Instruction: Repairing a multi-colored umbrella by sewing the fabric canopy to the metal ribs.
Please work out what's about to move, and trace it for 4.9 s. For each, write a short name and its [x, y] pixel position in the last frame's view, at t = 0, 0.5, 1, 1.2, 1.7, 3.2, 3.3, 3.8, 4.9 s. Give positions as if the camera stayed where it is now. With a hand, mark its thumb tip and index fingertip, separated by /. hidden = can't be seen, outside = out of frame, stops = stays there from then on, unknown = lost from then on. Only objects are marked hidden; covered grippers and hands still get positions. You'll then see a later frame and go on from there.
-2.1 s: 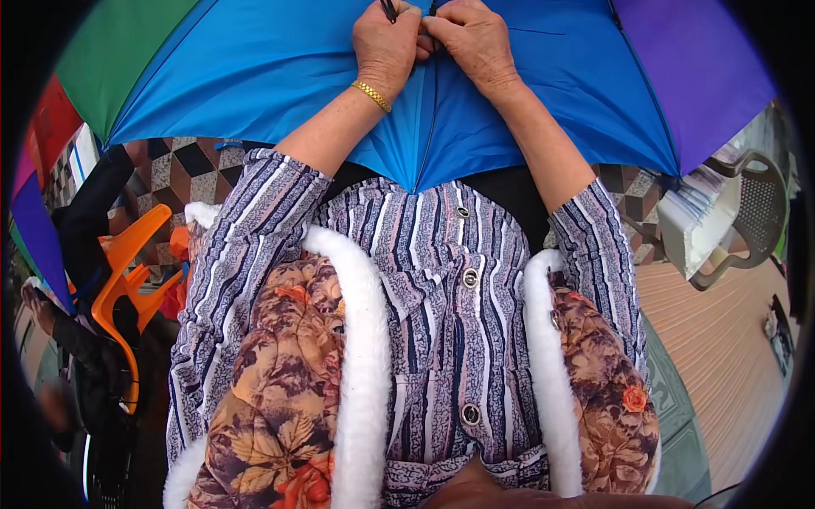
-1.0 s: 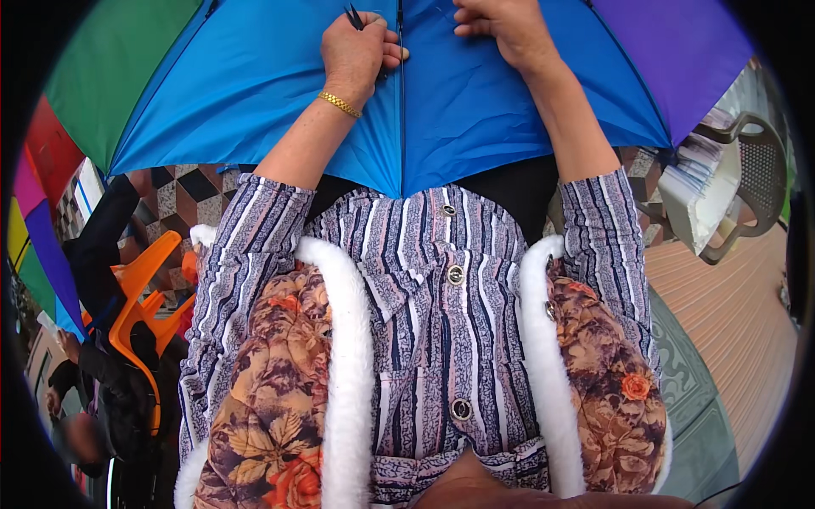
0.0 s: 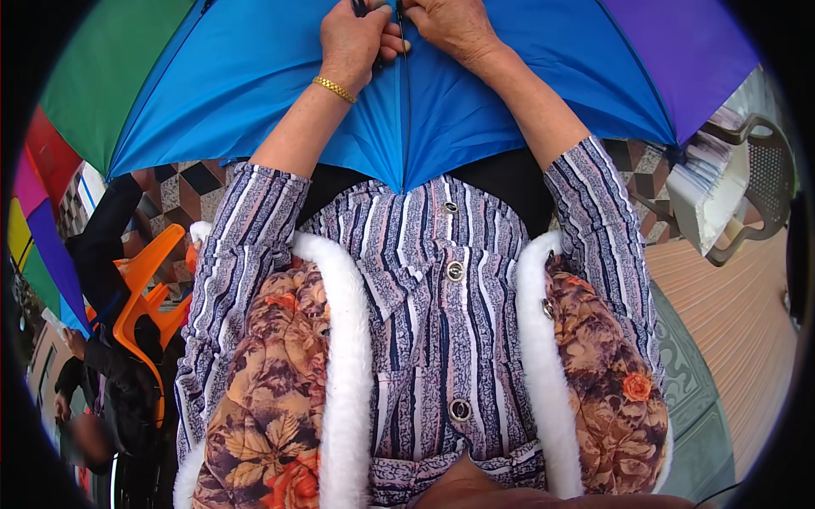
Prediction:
multi-colored umbrella: [405, 87] [408, 87] [408, 89] [412, 88] [411, 87] [421, 84] [422, 84] [418, 86] [413, 92]
small black thread snips: [360, 8] [366, 10] [366, 10] [366, 11] [354, 15] [375, 15] [376, 15] hidden hidden
left hand: [382, 12]/[382, 12] [384, 13]/[386, 18] [382, 15]/[388, 21] [379, 13]/[388, 20] [372, 18]/[387, 29] [387, 12]/[391, 18] [387, 12]/[390, 18] [391, 11]/[393, 17] [395, 11]/[398, 17]
right hand: [410, 6]/[412, 9] [433, 10]/[434, 7] [433, 8]/[433, 5] [434, 9]/[436, 4] [422, 18]/[422, 18] [417, 22]/[419, 29] [416, 21]/[419, 28] [436, 11]/[437, 9] [426, 4]/[422, 3]

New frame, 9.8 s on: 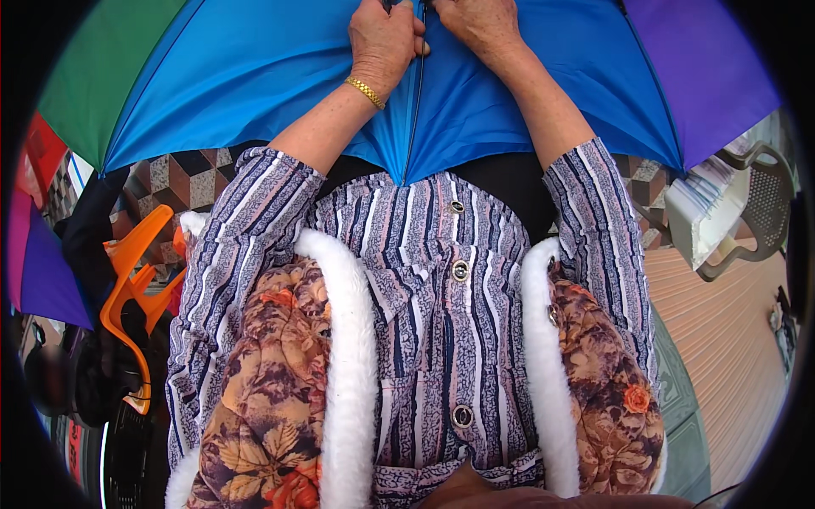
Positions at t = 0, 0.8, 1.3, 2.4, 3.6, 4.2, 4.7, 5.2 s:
multi-colored umbrella: [420, 84] [416, 86] [416, 88] [415, 88] [414, 89] [412, 92] [409, 93] [401, 89]
small black thread snips: [387, 5] [382, 10] [381, 11] [384, 11] [384, 12] [378, 13] [375, 15] [363, 14]
left hand: [403, 2]/outside [401, 3]/outside [399, 4]/[403, 1] [399, 5]/[400, 1] [400, 6]/[398, 1] [395, 6]/[394, 1] [392, 7]/[392, 4] [383, 10]/[385, 9]

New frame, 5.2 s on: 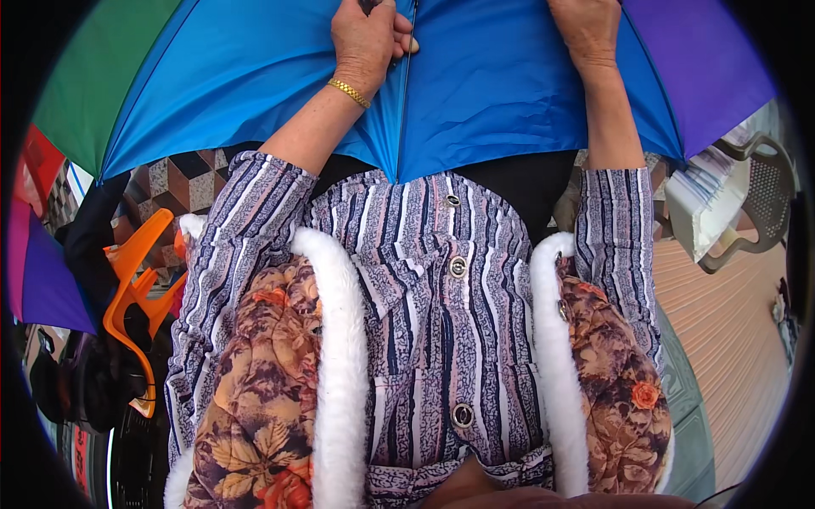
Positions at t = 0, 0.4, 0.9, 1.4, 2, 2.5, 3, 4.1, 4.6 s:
multi-colored umbrella: [407, 81] [413, 77] [410, 74] [409, 74] [415, 66] [416, 65] [408, 65] [405, 67] [401, 68]
small black thread snips: [368, 6] [371, 2] outside outside hidden hidden [377, 16] [372, 19] hidden
left hand: [389, 2]/[390, 2] [393, 1]/[394, 3] outside outside outside outside outside outside outside
right hand: outside outside outside outside [447, 0]/outside outside outside outside outside

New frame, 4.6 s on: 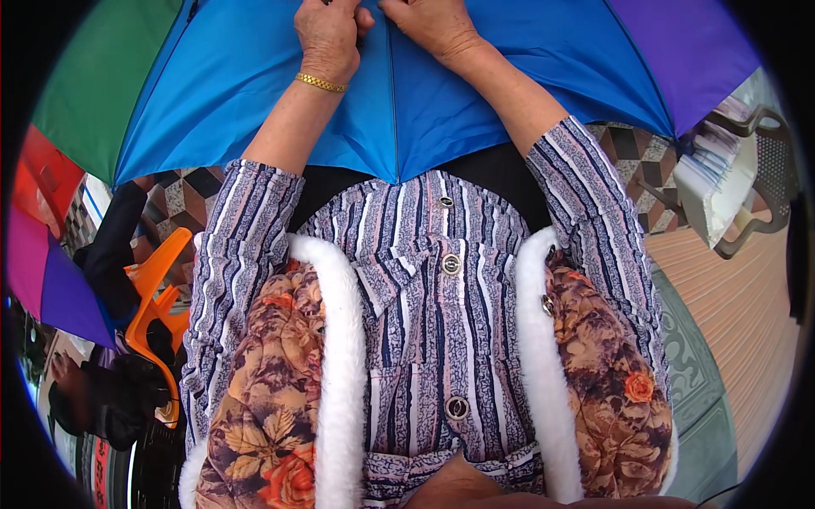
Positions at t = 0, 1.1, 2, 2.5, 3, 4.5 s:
right hand: outside outside/[394, 1] [396, 7]/[393, 4] [389, 4]/outside outside outside

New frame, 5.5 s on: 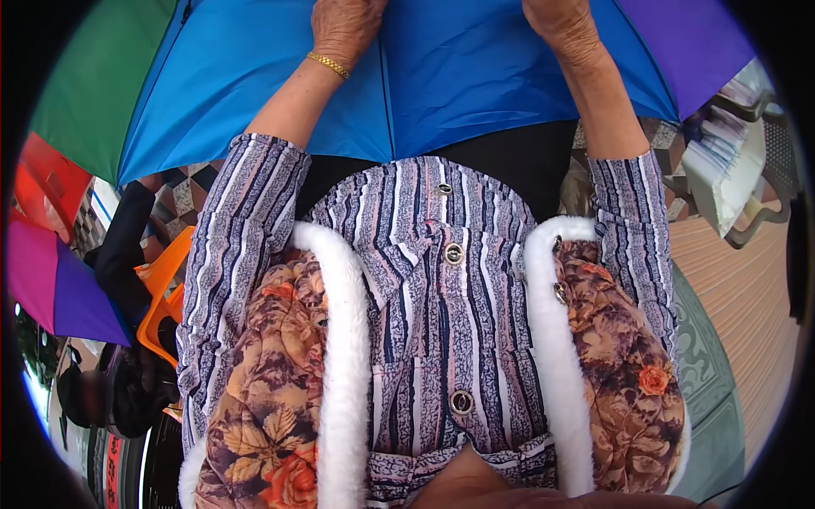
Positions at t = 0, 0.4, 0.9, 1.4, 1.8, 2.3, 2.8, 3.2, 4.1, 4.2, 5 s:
multi-colored umbrella: [388, 71] [388, 60] [397, 58] [401, 60] [389, 58] [388, 63] [388, 63] [388, 63] [399, 2] [401, 6] [394, 23]
small black thread snips: hidden hidden hidden hidden outside outside outside outside [238, 32] [236, 38] outside
left hand: outside outside outside outside outside [376, 9]/[356, 1] [377, 2]/[361, 0] [367, 8]/[351, 10] [226, 45]/[216, 34] [222, 55]/[217, 44] outside
right hand: outside outside outside outside outside outside outside outside [533, 142]/[524, 139] [530, 156]/[522, 153] [499, 7]/[487, 3]

